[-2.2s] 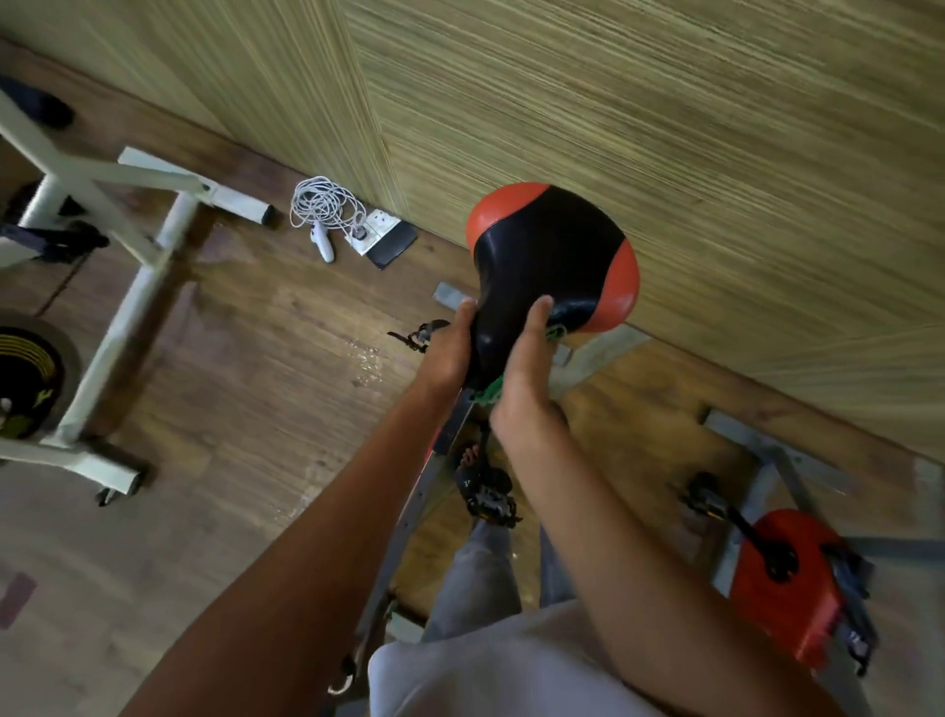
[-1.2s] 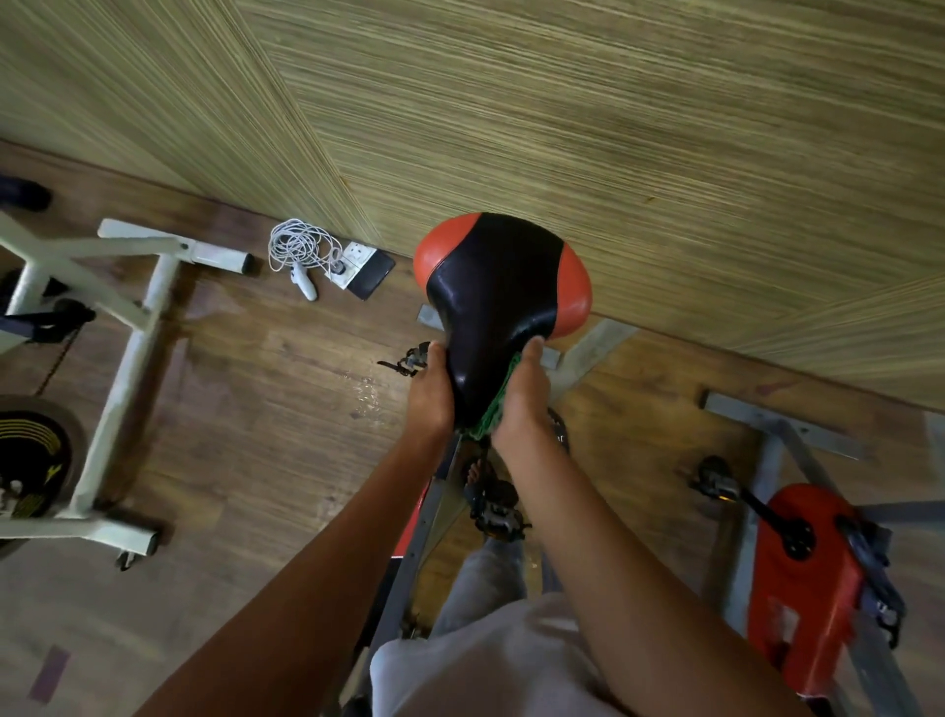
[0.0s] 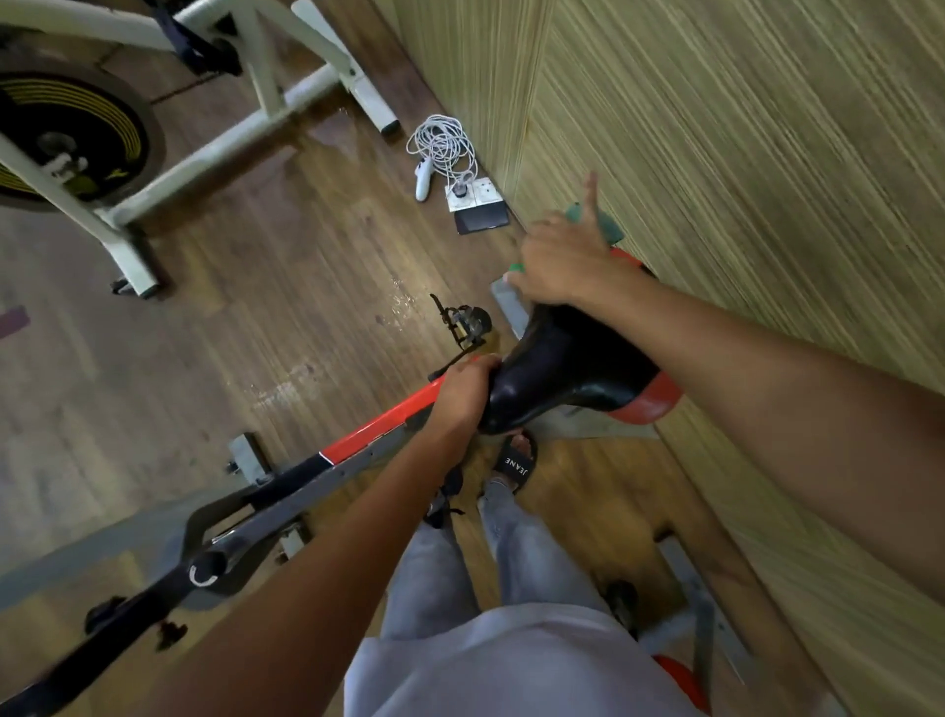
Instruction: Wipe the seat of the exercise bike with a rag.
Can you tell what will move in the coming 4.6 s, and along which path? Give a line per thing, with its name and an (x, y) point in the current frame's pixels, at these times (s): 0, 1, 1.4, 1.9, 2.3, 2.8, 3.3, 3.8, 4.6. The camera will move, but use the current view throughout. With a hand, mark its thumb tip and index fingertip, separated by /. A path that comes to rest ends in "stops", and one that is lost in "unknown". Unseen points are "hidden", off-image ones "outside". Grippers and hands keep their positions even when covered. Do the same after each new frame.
green checked rag: (579, 237) (657, 308) (626, 371) (556, 428) (520, 434) (512, 431) (529, 370) (572, 299) (518, 402)
left hand: (503, 360)/(514, 370) (522, 333)/(514, 371) (511, 350)/(505, 368) (500, 358)/(495, 362) (486, 366)/(491, 364) (503, 348)/(509, 367) (482, 338)/(534, 373) (507, 356)/(536, 376) (505, 360)/(527, 392)
right hand: (504, 288)/(538, 270) (607, 298)/(639, 265) (579, 350)/(629, 324) (580, 399)/(589, 399) (593, 389)/(570, 384) (568, 374)/(540, 382) (476, 402)/(518, 402) (524, 310)/(527, 281) (483, 379)/(572, 385)

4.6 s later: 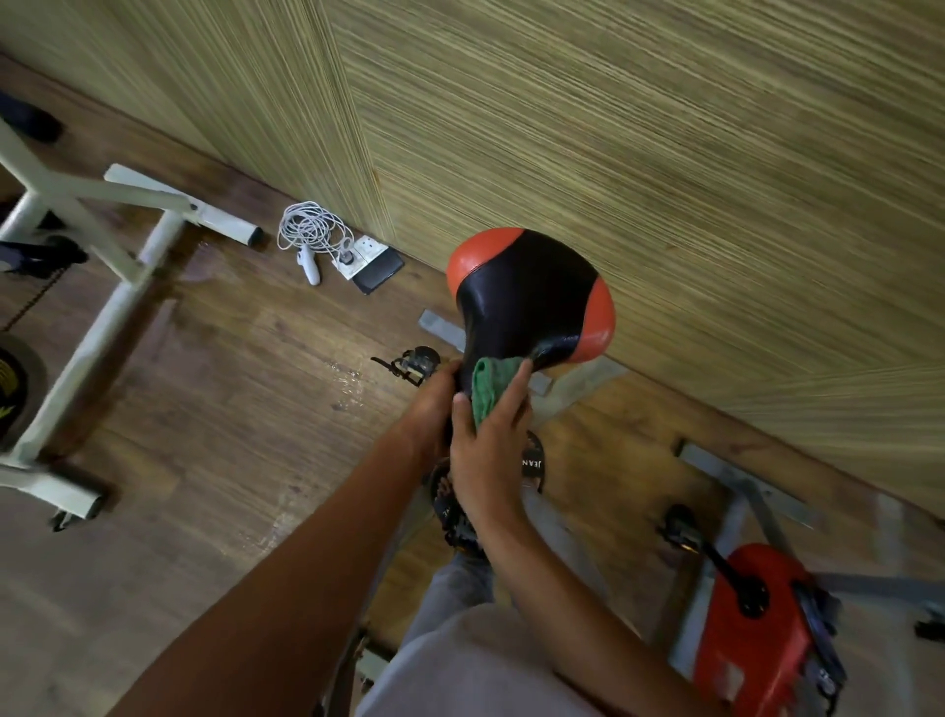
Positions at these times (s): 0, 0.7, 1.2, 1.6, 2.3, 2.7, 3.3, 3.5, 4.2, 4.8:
green checked rag: (495, 389) (325, 301) outside hidden hidden hidden hidden hidden hidden hidden
left hand: (465, 365)/(498, 380) (228, 253)/(260, 259) unknown
right hand: (456, 387)/(529, 351) (276, 209)/(241, 283) unknown

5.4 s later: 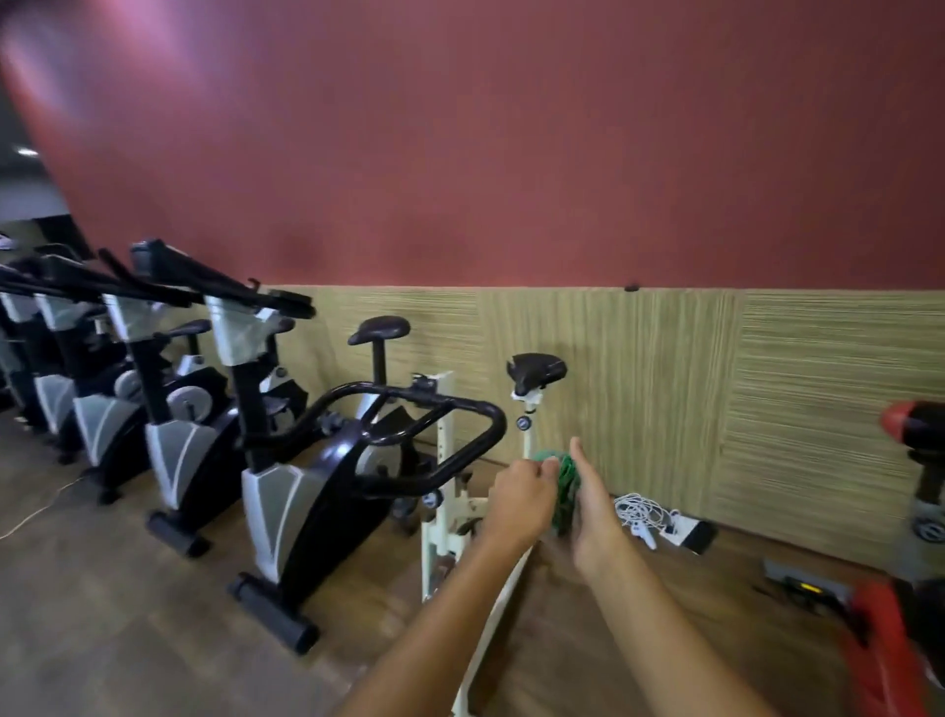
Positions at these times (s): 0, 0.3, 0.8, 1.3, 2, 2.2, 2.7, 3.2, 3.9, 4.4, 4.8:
green checked rag: (560, 489) (593, 424) (580, 368) (541, 379) (538, 381) (531, 386) (536, 369) (523, 370) (521, 381) (510, 362) (560, 360)
left hand: (550, 458)/(553, 493) (575, 400)/(583, 404) (556, 349)/(564, 352) (523, 364)/(527, 366) (514, 378)/(521, 375) (516, 375)/(519, 376) (518, 378)/(519, 376) (509, 376)/(518, 382) (499, 382)/(516, 387) (505, 383)/(518, 385) (515, 382)/(519, 382)
right hand: (568, 442)/(529, 468) (585, 409)/(576, 410) (576, 357)/(571, 364) (541, 369)/(538, 377) (538, 375)/(543, 382) (526, 381)/(532, 388) (532, 369)/(539, 361) (517, 369)/(519, 366) (516, 390)/(513, 391) (504, 361)/(507, 366) (556, 355)/(564, 366)

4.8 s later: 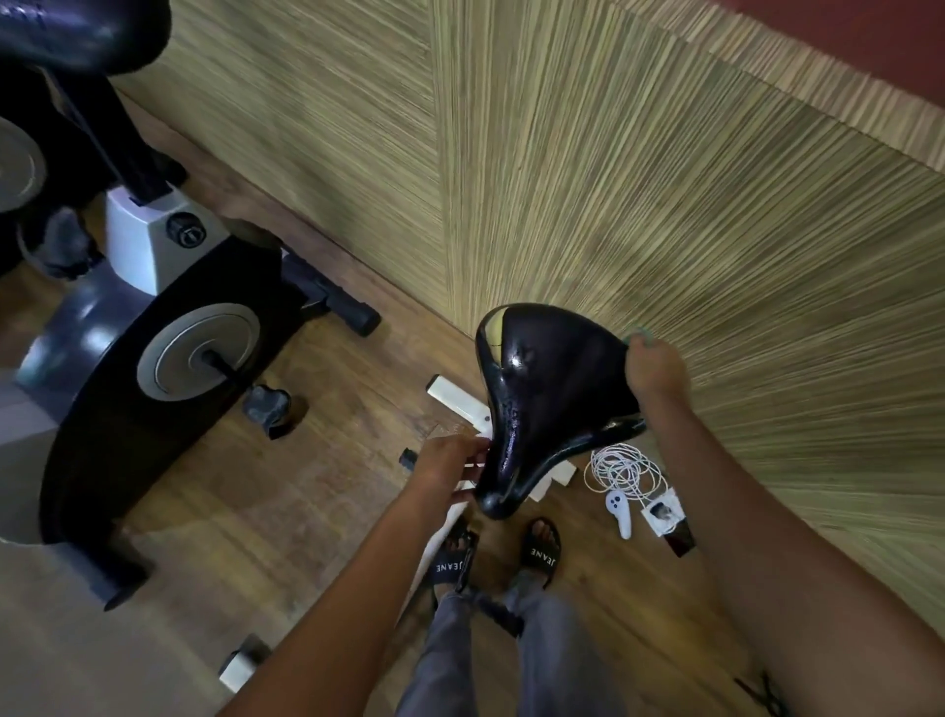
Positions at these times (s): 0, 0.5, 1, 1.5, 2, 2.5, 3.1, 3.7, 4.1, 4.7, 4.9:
green checked rag: (642, 343) (508, 424) (504, 437) (505, 462) (564, 425) (601, 457) (494, 313) (492, 420) (592, 368) (602, 366) (565, 375)
left hand: (483, 445)/(498, 449) (481, 453)/(494, 449) (473, 462)/(494, 454) (425, 452)/(465, 476) (487, 420)/(505, 443) (506, 416)/(516, 433) (508, 410)/(512, 437) (429, 425)/(461, 444) (484, 452)/(505, 463) (484, 452)/(498, 459) (484, 428)/(493, 432)
right hand: (640, 333)/(643, 358) (502, 446)/(496, 400) (495, 456)/(490, 418) (464, 507)/(468, 490) (544, 426)/(586, 398) (634, 424)/(604, 422) (453, 318)/(478, 311) (459, 488)/(467, 478) (542, 377)/(558, 336) (560, 380)/(571, 344) (574, 331)/(573, 329)

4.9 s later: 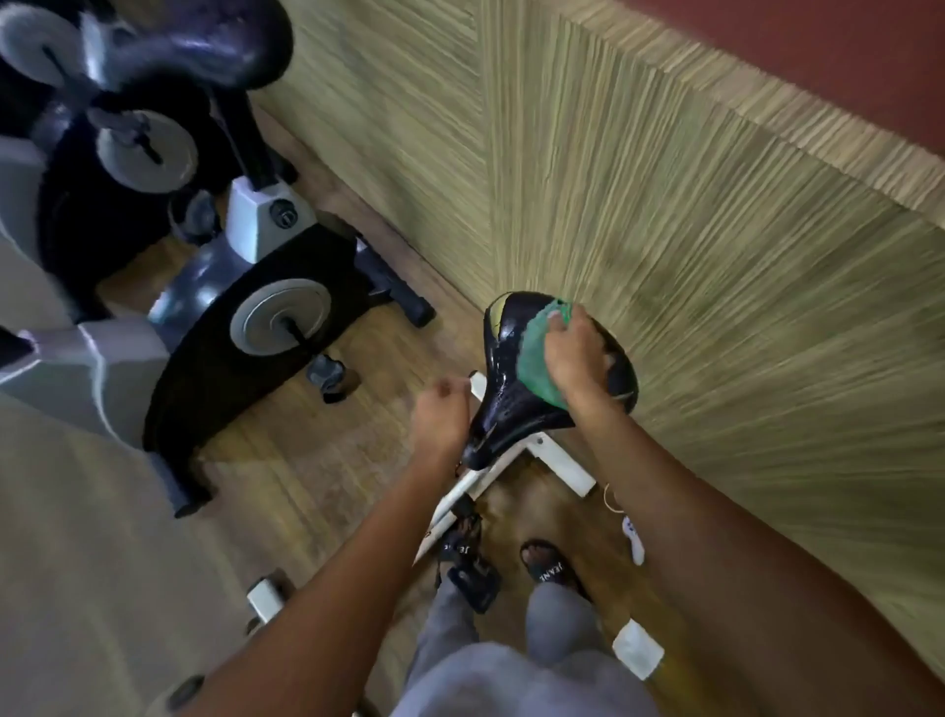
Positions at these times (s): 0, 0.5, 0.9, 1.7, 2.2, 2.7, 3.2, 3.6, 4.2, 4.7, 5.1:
green checked rag: (546, 352) (49, 507) hidden hidden hidden hidden hidden outside outside outside outside
left hand: (463, 380)/(471, 386) outside/(23, 472) unknown
right hand: (556, 313)/(561, 314) outside unknown

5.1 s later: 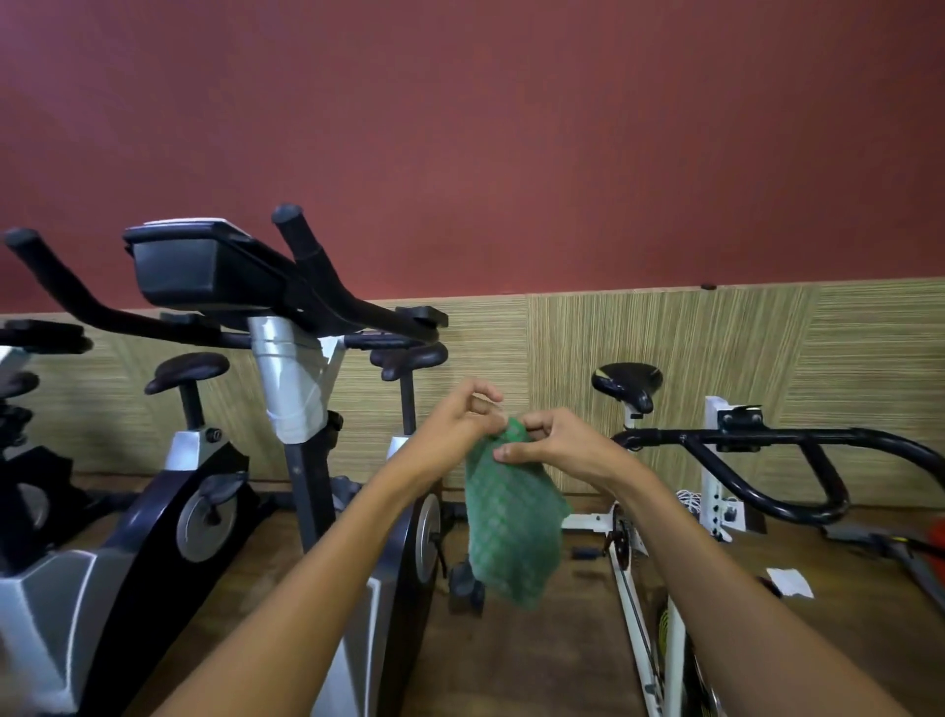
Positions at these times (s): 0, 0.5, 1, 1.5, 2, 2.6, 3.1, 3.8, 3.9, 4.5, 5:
green checked rag: (515, 512) (553, 414) (536, 413) (507, 435) (517, 336) (545, 332) (549, 275) (535, 293) stops
left hand: (503, 422)/(505, 402) (521, 381)/(516, 383) (470, 356)/(514, 381) (478, 419)/(471, 411) (488, 334)/(492, 311) (533, 316)/(533, 327) (537, 266)/(538, 268) (522, 287)/(523, 288) (522, 289)/(521, 292) (520, 300)/(525, 294) (529, 293)/(524, 296)
right hand: (495, 453)/(491, 443) (574, 360)/(571, 357) (558, 393)/(550, 387) (530, 414)/(545, 406) (537, 330)/(540, 309) (563, 315)/(559, 320) (563, 266)/(563, 268) (547, 286)/(551, 284) (546, 286)/(552, 283) (546, 293)/(544, 293) (536, 292)/(538, 293)

